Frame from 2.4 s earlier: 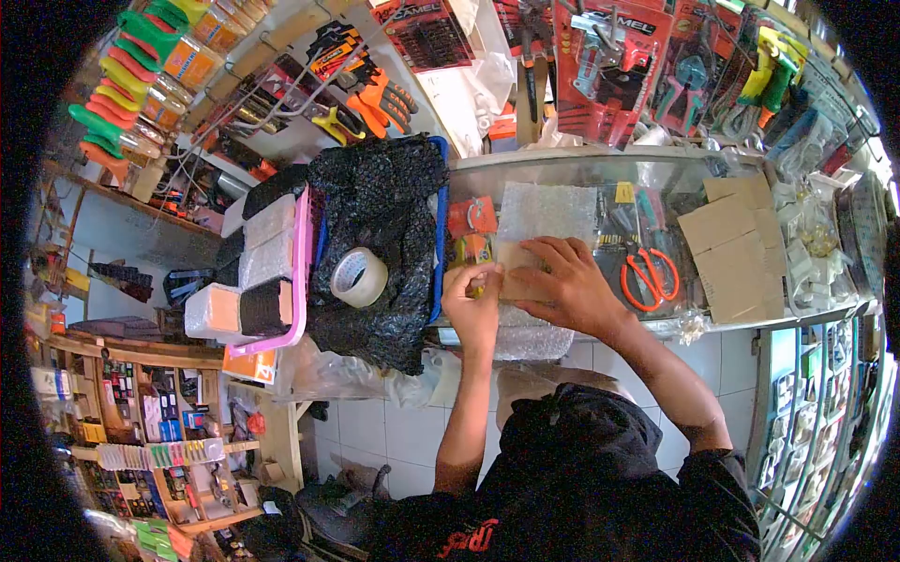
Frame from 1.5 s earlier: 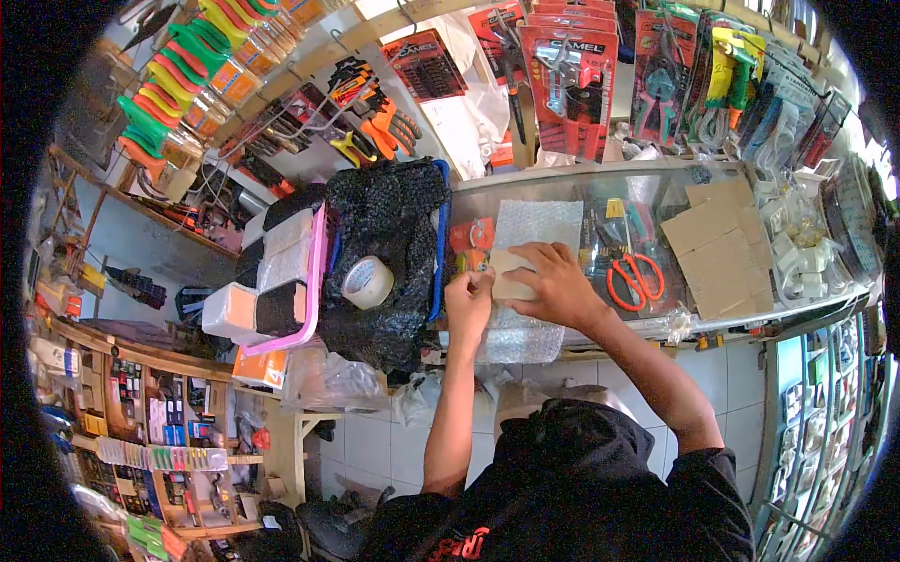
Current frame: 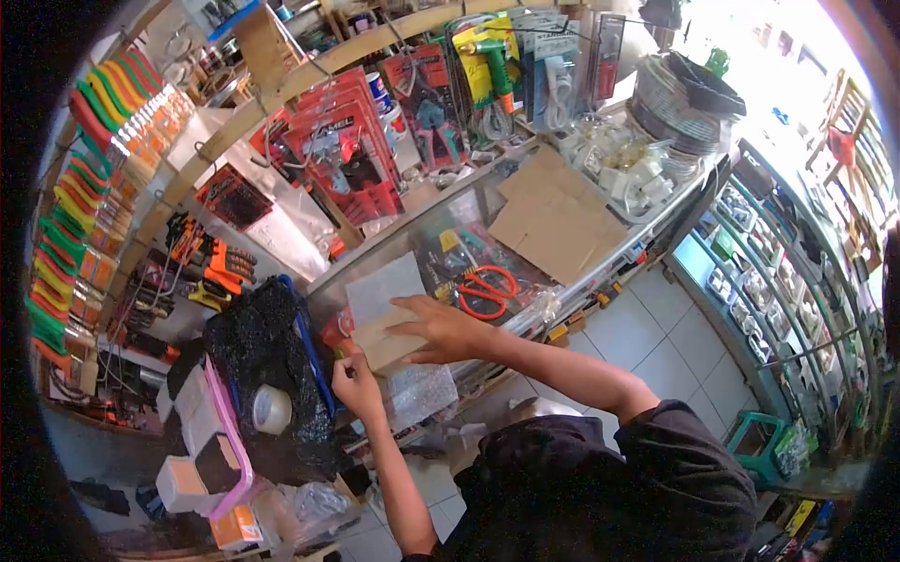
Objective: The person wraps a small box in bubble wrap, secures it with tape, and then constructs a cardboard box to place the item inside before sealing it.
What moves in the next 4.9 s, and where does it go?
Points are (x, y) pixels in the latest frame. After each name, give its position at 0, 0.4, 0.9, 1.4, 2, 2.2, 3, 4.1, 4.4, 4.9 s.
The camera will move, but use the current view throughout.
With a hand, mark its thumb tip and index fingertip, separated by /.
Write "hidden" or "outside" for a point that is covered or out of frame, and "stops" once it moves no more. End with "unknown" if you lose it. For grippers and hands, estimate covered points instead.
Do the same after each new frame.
small brown cardboard box: (391, 339) (398, 320) (403, 303) (407, 314) (413, 303) (403, 309) (402, 320) (414, 341) stops
clear bubble wrap sheet: (399, 337) (399, 337) (413, 326) (410, 324) (416, 328) (418, 330) (422, 344) (405, 334) stops
left hand: (354, 350)/(358, 363) (415, 383)/(390, 366) (455, 407)/(420, 363) (441, 400)/(414, 367) (441, 407)/(419, 374) (442, 408)/(427, 388) (435, 425)/(426, 401) (385, 352)/(376, 348) (391, 349)/(379, 350) (386, 341)/(376, 346)
right hand: (414, 360)/(388, 331) (421, 342)/(397, 310) (426, 326)/(406, 288) (432, 334)/(409, 299) (440, 322)/(415, 287) (429, 328)/(403, 293) (428, 337)/(398, 308) (419, 385)/(400, 330) (415, 333)/(418, 312) (420, 315)/(429, 311)

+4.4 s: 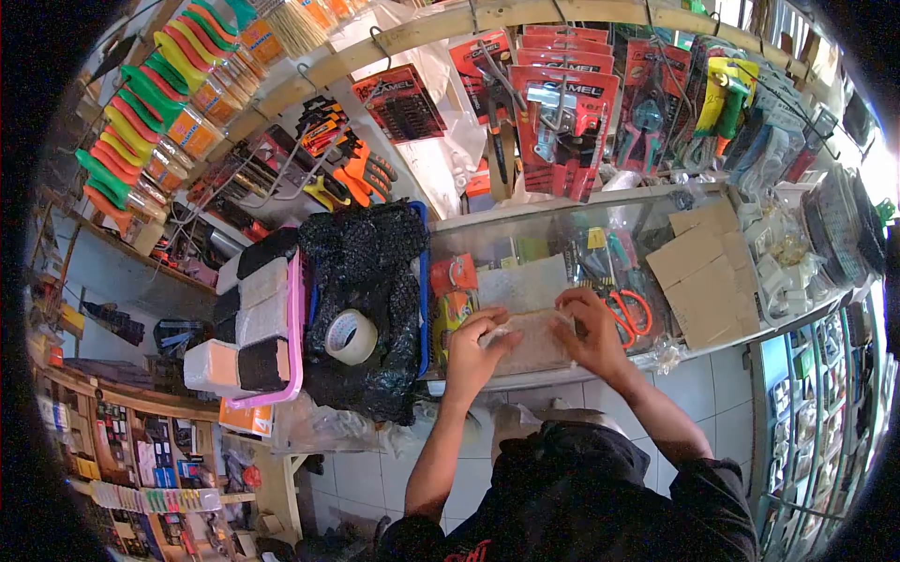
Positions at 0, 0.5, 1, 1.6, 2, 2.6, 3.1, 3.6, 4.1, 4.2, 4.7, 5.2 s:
left hand: (515, 338)/(502, 333) (514, 328)/(500, 327) (517, 330)/(502, 328) (517, 330)/(498, 327) (517, 330)/(501, 327) (514, 329)/(497, 331) (513, 329)/(497, 330) (516, 324)/(500, 313) (514, 325)/(476, 304) (513, 322)/(469, 305) (512, 321)/(502, 304) (506, 319)/(504, 305)
right hand: (550, 336)/(561, 316) (560, 319)/(569, 318) (568, 346)/(588, 345) (564, 301)/(566, 298) (566, 298)/(566, 298) (667, 323)/(667, 318) (670, 364)/(669, 358) (599, 310)/(600, 290) (521, 293)/(513, 268) (525, 292)/(517, 272) (538, 311)/(533, 293) (541, 304)/(536, 295)

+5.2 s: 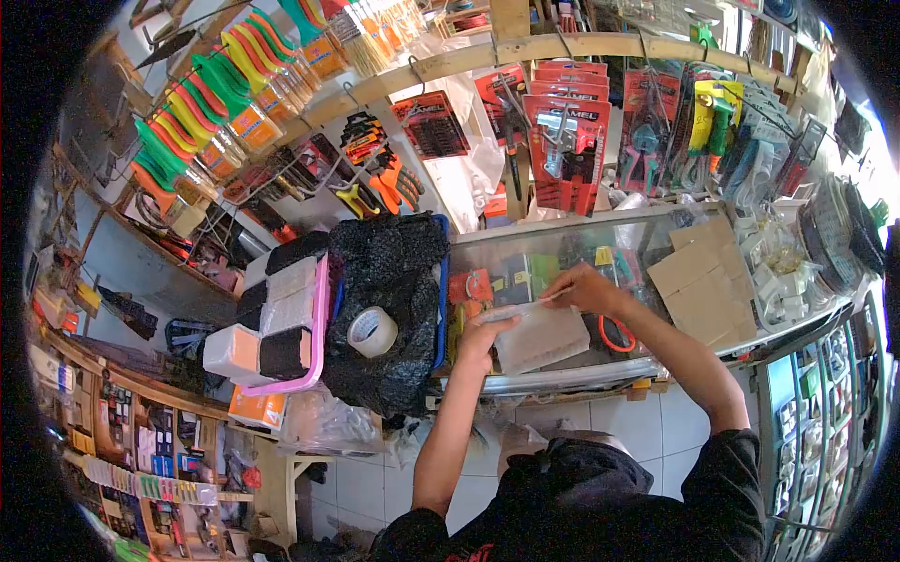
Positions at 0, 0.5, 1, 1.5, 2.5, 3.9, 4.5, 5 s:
roll of clear packing tape: (373, 332) (373, 332) (373, 332) (373, 332) (346, 297) (588, 430) (571, 468) (554, 486)
left hand: (516, 320)/(515, 310) (517, 327)/(518, 319) (528, 362)/(516, 320) (519, 335)/(496, 289) (364, 321)/(352, 316) (599, 403)/(592, 401) (568, 438)/(564, 433) (546, 449)/(543, 449)
right hand: (549, 307)/(545, 299) (570, 316)/(552, 314) (567, 335)/(553, 314) (558, 318)/(552, 269) (560, 305)/(550, 270) (597, 461)/(604, 452) (574, 496)/(578, 483) (553, 505)/(562, 498)

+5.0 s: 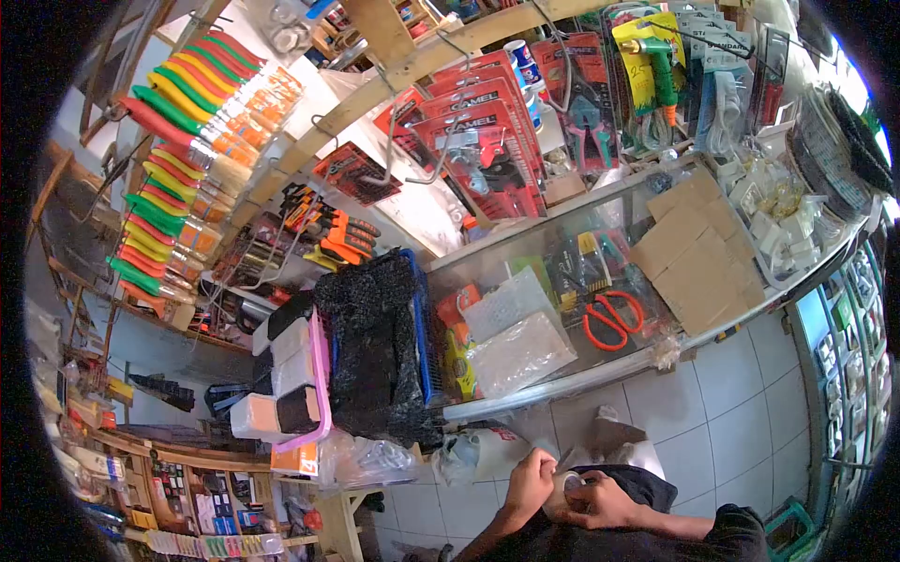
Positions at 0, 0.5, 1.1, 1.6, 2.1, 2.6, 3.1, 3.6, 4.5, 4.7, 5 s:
roll of clear packing tape: (565, 496) (550, 551) outside outside outside outside outside outside (517, 529) (528, 518) (541, 516)
orange-handled scissors: (606, 312) (606, 312) (606, 312) (606, 312) (606, 312) (606, 312) (604, 317) (606, 294) (613, 492) stops
left hand: (552, 461)/(549, 461) (543, 525)/(546, 510) (535, 552)/(533, 546) outside/(517, 556) outside (518, 561)/(513, 556) (523, 561)/(520, 557) (520, 558)/(512, 551) (519, 505)/(521, 500) (532, 495)/(530, 490) (547, 490)/(541, 485)
right hand: (560, 518)/(573, 508) outside/(559, 556) outside outside outside outside (616, 353)/(621, 333) (607, 304)/(610, 285) (607, 519)/(598, 480) (604, 530)/(607, 491) (596, 534)/(610, 490)

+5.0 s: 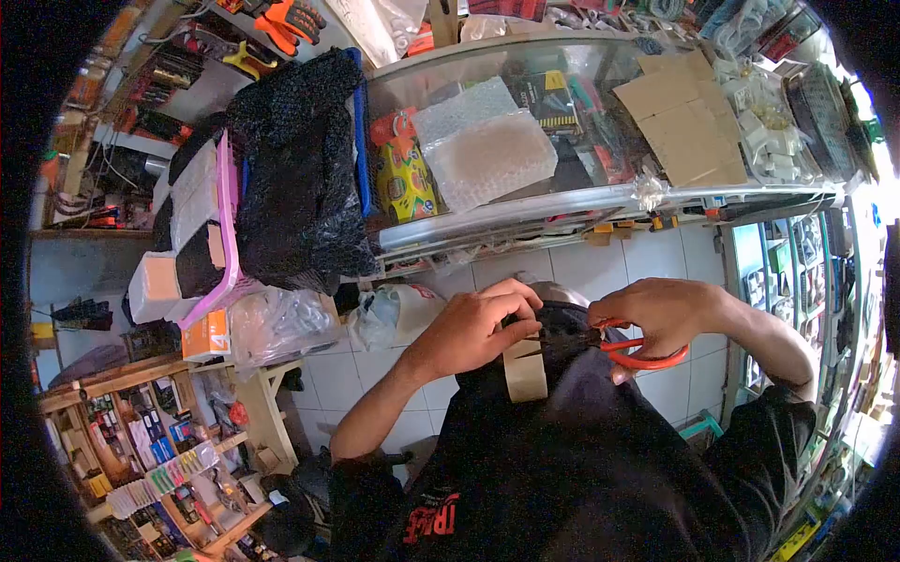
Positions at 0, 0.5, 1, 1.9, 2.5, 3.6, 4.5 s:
roll of clear packing tape: (525, 368) (540, 365) (546, 351) (555, 330) (562, 300) (616, 137) (618, 126)
orange-handled scissors: (616, 343) (616, 333) (617, 311) (675, 224) (617, 157) (601, 140) (601, 140)
left hand: (537, 328)/(524, 324) (549, 324)/(536, 319) (551, 309)/(543, 305) (544, 286)/(539, 256) (569, 323)/(526, 232) (404, 210)/(473, 131) (600, 293)/(577, 179)
right hand: (611, 388)/(608, 334) (612, 375)/(609, 322) (624, 344)/(612, 307) (675, 266)/(667, 214) (614, 156)/(629, 146) (617, 178)/(612, 154) (595, 193)/(591, 171)

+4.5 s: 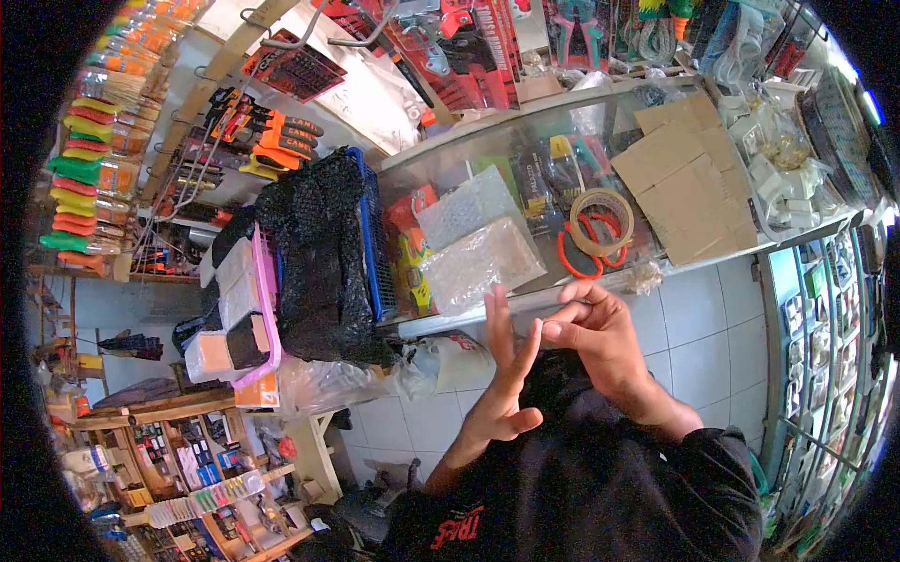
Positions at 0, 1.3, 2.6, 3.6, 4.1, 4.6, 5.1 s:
clear bubble wrap sheet: (477, 242) (477, 240) (474, 241) (476, 247) (480, 252) (480, 255) (489, 264)
left hand: (540, 425)/(535, 316) (476, 234)/(464, 233) (477, 196)/(470, 191) (487, 225)/(488, 223) (486, 233)/(480, 234) stops
right hand: (553, 326)/(556, 298) (493, 330)/(490, 309) (473, 328)/(463, 279) (468, 343)/(452, 269) (473, 350)/(455, 273) (474, 346)/(466, 268) (480, 347)/(476, 276)

